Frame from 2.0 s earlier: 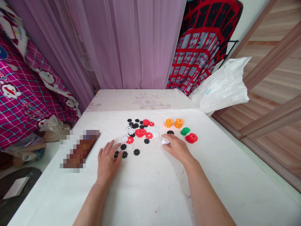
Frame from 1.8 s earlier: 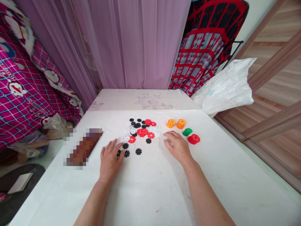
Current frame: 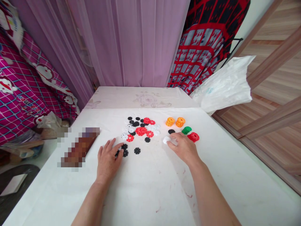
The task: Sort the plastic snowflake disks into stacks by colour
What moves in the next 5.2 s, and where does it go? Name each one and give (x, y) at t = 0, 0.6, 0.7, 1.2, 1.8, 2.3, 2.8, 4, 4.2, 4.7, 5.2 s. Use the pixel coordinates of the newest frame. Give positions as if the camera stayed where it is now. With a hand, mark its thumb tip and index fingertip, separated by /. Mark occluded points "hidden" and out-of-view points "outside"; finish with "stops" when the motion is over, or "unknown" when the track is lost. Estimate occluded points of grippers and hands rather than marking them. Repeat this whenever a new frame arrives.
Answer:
pile of mixed snowflake disks: (137, 132) (137, 132) (137, 132) (137, 132) (137, 132) (136, 131) (135, 135) (137, 138) (138, 139) stops
white snowflake disk: (166, 139) (167, 138) (169, 138) (175, 137) stops
right hand: (170, 142)/(170, 138) (162, 148)/(162, 141) (164, 148)/(164, 141) (172, 147)/(170, 143) (182, 143)/(181, 138) (146, 134)/(145, 128) (141, 145)/(137, 140) (143, 151)/(141, 142) (149, 155)/(145, 150) (154, 153)/(149, 151) (159, 146)/(155, 140)

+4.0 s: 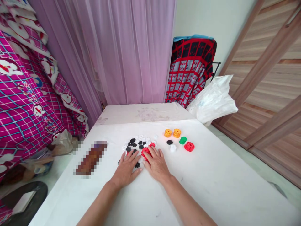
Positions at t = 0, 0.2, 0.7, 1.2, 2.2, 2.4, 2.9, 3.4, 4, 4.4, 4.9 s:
white snowflake disk: hidden hidden hidden (157, 147) (158, 151) (173, 146) (173, 145) (177, 141) stops
left hand: (141, 168)/(142, 155) (141, 168)/(145, 160) (140, 171)/(144, 165) (143, 169)/(146, 159) (139, 167)/(144, 162) (139, 167)/(143, 162) (138, 167)/(143, 161) (138, 167)/(142, 161) (137, 166)/(142, 161) (137, 166)/(142, 160) (123, 156)/(125, 152)
right hand: (145, 161)/(143, 153) (150, 164)/(146, 160) (155, 162)/(150, 161) (159, 156)/(155, 151) (159, 155)/(160, 152) (171, 151)/(173, 148) (173, 149)/(175, 146) (166, 157)/(166, 153) (175, 156)/(175, 153) (175, 152)/(173, 149) (155, 155)/(154, 154)

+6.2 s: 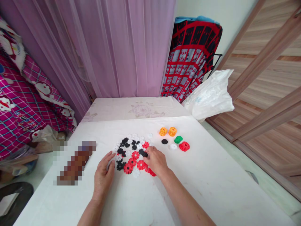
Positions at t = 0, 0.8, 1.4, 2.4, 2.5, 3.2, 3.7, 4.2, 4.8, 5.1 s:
black snowflake disk: (145, 154) (167, 141) (164, 141) (164, 141) (164, 141) (164, 141) (164, 141) (163, 142) hidden hidden
black snowflake disk: (142, 151) (142, 151) (142, 151) (142, 151) (142, 151) (142, 151) (142, 151) (141, 152) (165, 140) (164, 141)
right hand: (146, 157)/(146, 153) (168, 141)/(168, 136) (173, 140)/(169, 139) (168, 140)/(166, 139) (168, 141)/(166, 138) (166, 142)/(164, 141) (153, 144)/(152, 146) (142, 154)/(142, 151) (167, 140)/(167, 140) (166, 141)/(166, 140)

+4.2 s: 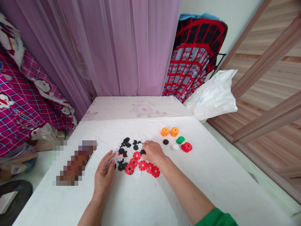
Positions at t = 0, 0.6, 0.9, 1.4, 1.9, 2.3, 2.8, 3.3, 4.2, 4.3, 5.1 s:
black snowflake disk: (143, 152) (167, 141) (166, 141) (166, 142) (166, 142) hidden hidden hidden hidden hidden hidden
black snowflake disk: (135, 143) (135, 143) (135, 143) (135, 143) (135, 143) (148, 140) (167, 141) (166, 142) (166, 142) (166, 142) hidden
black snowflake disk: hidden (140, 142) (140, 142) (140, 142) (140, 142) (140, 142) (140, 142) (140, 142) (140, 145) (142, 144) (167, 141)
right hand: (144, 155)/(144, 151) (169, 141)/(169, 140) (168, 141)/(168, 140) (152, 141)/(149, 142) (135, 144)/(135, 142) (149, 142)/(148, 137) (169, 142)/(168, 139) (170, 140)/(167, 141) (145, 147)/(143, 146) (145, 147)/(142, 145) (169, 138)/(168, 140)

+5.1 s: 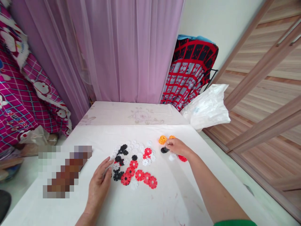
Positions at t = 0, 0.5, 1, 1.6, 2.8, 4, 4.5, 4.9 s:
black snowflake disk: (135, 158) (135, 158) (135, 158) (135, 158) (153, 150) (164, 150) stops
left hand: (111, 168)/(113, 161) (111, 169)/(113, 162) (110, 169)/(113, 162) (111, 169)/(113, 162) (103, 166)/(103, 160) (103, 167)/(105, 160) (117, 175)/(118, 165) (119, 179)/(122, 168)
right hand: (167, 146)/(166, 149) (170, 149)/(165, 149) (166, 151)/(162, 150) (166, 151)/(162, 150) (154, 153)/(153, 150) (134, 151)/(129, 150) (135, 160)/(129, 160) (132, 179)/(129, 171)

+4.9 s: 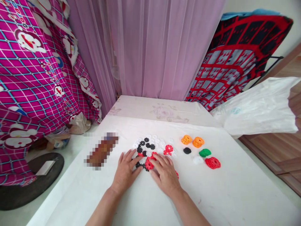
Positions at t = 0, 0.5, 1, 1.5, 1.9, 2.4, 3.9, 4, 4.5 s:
red snowflake disk: hidden hidden hidden hidden hidden (171, 156) (214, 159) stops
left hand: (139, 166)/(142, 158) (138, 167)/(141, 166) (127, 154)/(129, 149) (145, 168)/(136, 151) (153, 169)/(153, 155) (148, 164)/(149, 157) (142, 157)/(143, 152) stops
right hand: (152, 170)/(148, 161) (160, 167)/(155, 165) (179, 169)/(176, 164) (162, 169)/(156, 165) (171, 160)/(166, 155) (169, 160)/(167, 158) (205, 163)/(203, 159) (207, 167)/(202, 164) (202, 168)/(197, 166)

